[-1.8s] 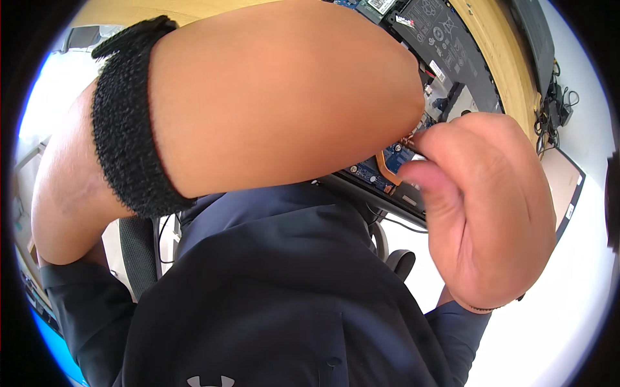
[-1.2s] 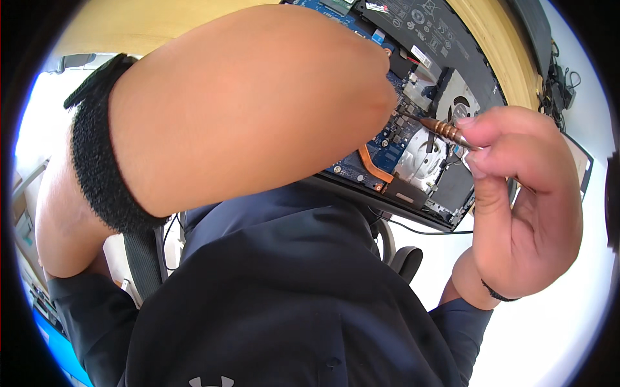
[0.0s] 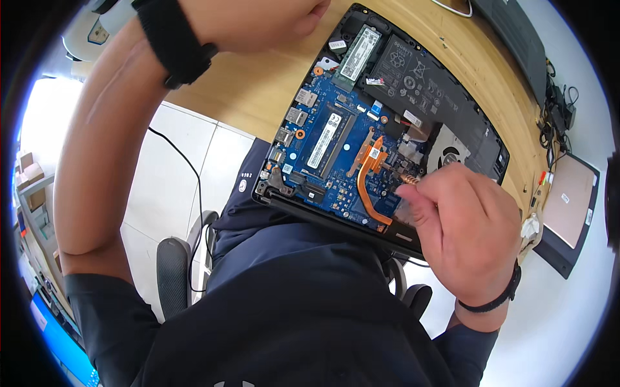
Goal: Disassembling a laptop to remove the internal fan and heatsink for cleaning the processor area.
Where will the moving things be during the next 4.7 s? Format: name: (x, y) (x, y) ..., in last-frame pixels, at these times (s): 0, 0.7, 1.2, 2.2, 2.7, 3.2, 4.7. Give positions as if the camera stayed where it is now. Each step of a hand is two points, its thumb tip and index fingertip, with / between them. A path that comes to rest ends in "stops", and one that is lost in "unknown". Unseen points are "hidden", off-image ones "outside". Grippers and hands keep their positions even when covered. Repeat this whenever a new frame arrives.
copper-colored precision screwdriver: (413, 181) (419, 181) (411, 176) (412, 179) (418, 177) (424, 181) (365, 9)
left hand: (311, 13)/(292, 15) (306, 12)/(302, 5) (305, 28)/(304, 18) (361, 125)/(395, 109) (373, 127)/(381, 112) (369, 134)/(375, 114) (315, 24)/(299, 16)
right hand: (418, 192)/(430, 194) (411, 211)/(439, 213) (406, 220)/(429, 212) (428, 194)/(437, 179) (434, 190)/(441, 181) (438, 196)/(444, 190) (382, 5)/outside

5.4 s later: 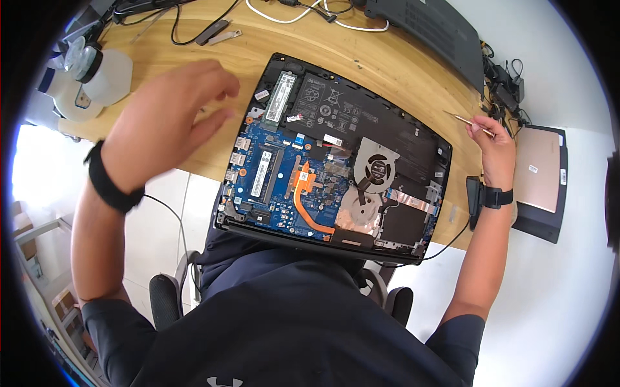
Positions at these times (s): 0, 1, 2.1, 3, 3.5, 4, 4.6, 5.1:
copper-colored precision screwdriver: (472, 124) (453, 144) stops
copper heatsink with heat pipe: (301, 211) (301, 211) (307, 215) (322, 226) (307, 234) (301, 229) (307, 235) (308, 247)
left hand: (216, 107)/(222, 92) (280, 248)/(288, 231) (281, 245)/(286, 233) (300, 249)/(316, 225) (270, 252)/(254, 225) (271, 256)/(261, 215) (277, 270)/(261, 216) (290, 266)/(272, 217)
right hand: (474, 124)/(474, 116) (364, 253)/(377, 227) (366, 245)/(377, 235) (367, 250)/(373, 238) (380, 257)/(387, 245) (365, 269)/(371, 272) (360, 275)/(370, 279) (364, 277)/(380, 272)

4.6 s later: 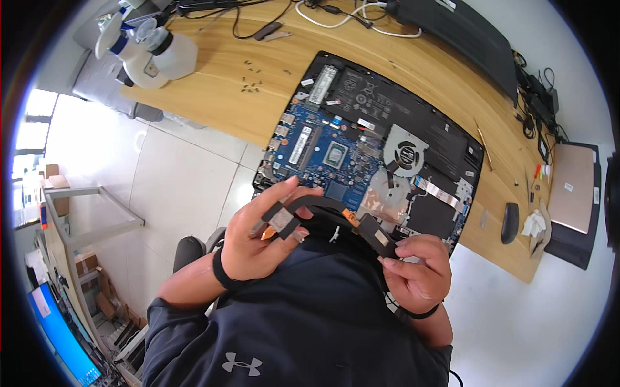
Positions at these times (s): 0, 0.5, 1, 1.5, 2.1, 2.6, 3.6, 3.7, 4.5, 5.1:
copper heatsink with heat pipe: (334, 206) (335, 216) (336, 231) (370, 233) (516, 180) (499, 146) (499, 153) stops
white cleaning cloth: (534, 224) (534, 224) (534, 224) (534, 224) (534, 224) (534, 224) (543, 223) (546, 227) (353, 73) (161, 42)
left hand: (301, 234)/(293, 173) (313, 229)/(303, 177) (311, 233)/(304, 221) (305, 230)/(299, 207) (281, 200)/(282, 195) (269, 189)/(271, 186) (263, 202)/(266, 199) (271, 201)/(274, 197) (190, 95)/(183, 84) (215, 106)/(212, 99)
right hand: (382, 260)/(390, 262) (386, 262)/(401, 256) (390, 258)/(407, 245) (422, 255)/(434, 241) (524, 213)/(524, 211) (507, 175)/(508, 180) (548, 222)/(546, 220) (555, 229)/(554, 223) (422, 43)/(424, 20) (172, 27)/(172, 27)

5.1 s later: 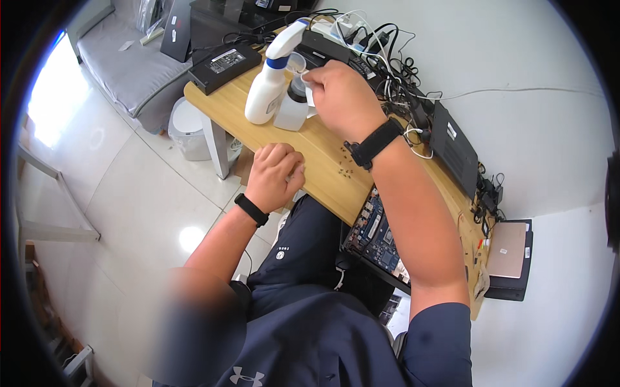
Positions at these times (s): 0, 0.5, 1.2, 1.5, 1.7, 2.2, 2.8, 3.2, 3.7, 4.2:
white cleaning cloth: (310, 92) (301, 95) (418, 207) (456, 257) (426, 263) (397, 241) (391, 245) stops
left hand: (299, 168)/(299, 161) (297, 168)/(300, 162) (294, 165)/(297, 159) (292, 161)/(293, 156) (288, 162)/(289, 156) (344, 272)/(331, 223) (335, 276)/(326, 229) (333, 279)/(326, 232) (332, 281)/(324, 237) (331, 281)/(311, 247)
right hand: (319, 83)/(309, 78) (312, 91)/(303, 87) (313, 87)/(311, 84) (467, 240)/(456, 219) (435, 257)/(433, 248) (400, 247)/(396, 234) (396, 255)/(388, 239) (391, 256)/(386, 241) stops

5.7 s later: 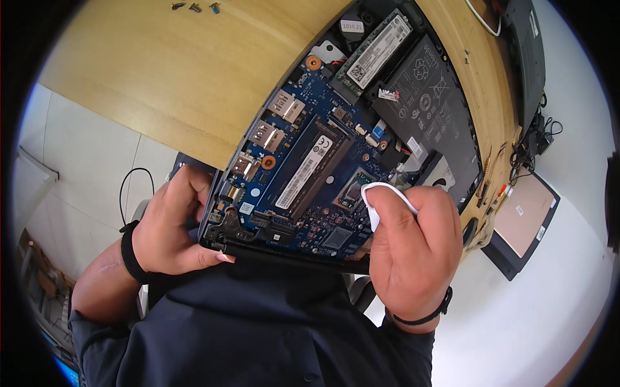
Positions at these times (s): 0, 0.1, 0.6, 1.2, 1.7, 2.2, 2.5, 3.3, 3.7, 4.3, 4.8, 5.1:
white cleaning cloth: (380, 198) (381, 198) (378, 231) (360, 247) (363, 247) (352, 255) (352, 258) (360, 253) (368, 264) (254, 337) (212, 345) (275, 319)
left hand: (234, 264)/(203, 201) (234, 263)/(203, 201) (236, 263)/(206, 201) (232, 264)/(199, 211) (231, 264)/(201, 220) (232, 264)/(201, 219) (232, 263)/(200, 219) (232, 263)/(206, 216) (232, 260)/(200, 229) (172, 332)/(201, 295) (72, 250)/(106, 261) (90, 73)/(98, 85)
right hand: (378, 208)/(378, 186) (385, 210)/(380, 188) (393, 218)/(387, 193) (392, 229)/(386, 196) (395, 228)/(386, 199) (390, 240)/(383, 206) (388, 239)/(376, 207) (396, 235)/(387, 200) (405, 242)/(388, 206) (279, 327)/(237, 274) (216, 341)/(184, 295) (301, 311)/(275, 271)

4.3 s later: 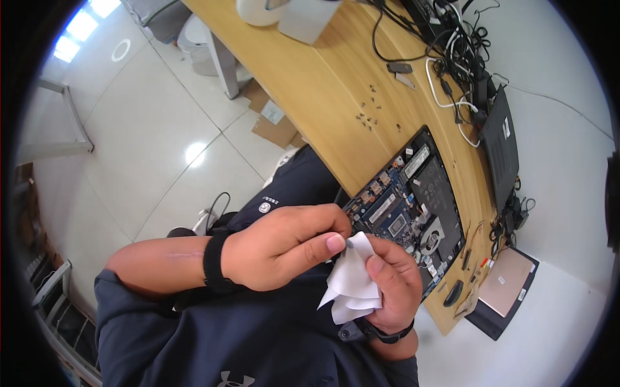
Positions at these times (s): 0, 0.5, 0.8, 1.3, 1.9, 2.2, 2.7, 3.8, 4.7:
white cleaning cloth: (353, 281) (326, 283) (355, 282) (374, 268) hidden hidden hidden (393, 278) (396, 234)
small white lidded trash bin: (201, 45) (201, 45) (201, 45) (201, 45) (202, 32) (203, 31) (202, 44) (185, 116) (219, 141)
left hand: (339, 244)/(338, 243) (292, 184)/(291, 207) (200, 87)/(200, 101) (186, 62)/(183, 64) (228, 62)/(230, 54) (222, 59)/(222, 59) (215, 62)/(209, 61) (204, 147)/(193, 143) (188, 145)/(193, 135)
right hand: (375, 264)/(358, 237) (346, 265)/(326, 244) (378, 268)/(364, 250) (389, 256)/(385, 239) (416, 265)/(409, 257) (422, 255)/(413, 249) (419, 245)/(418, 242) (417, 270)/(418, 258) (406, 237)/(403, 224)

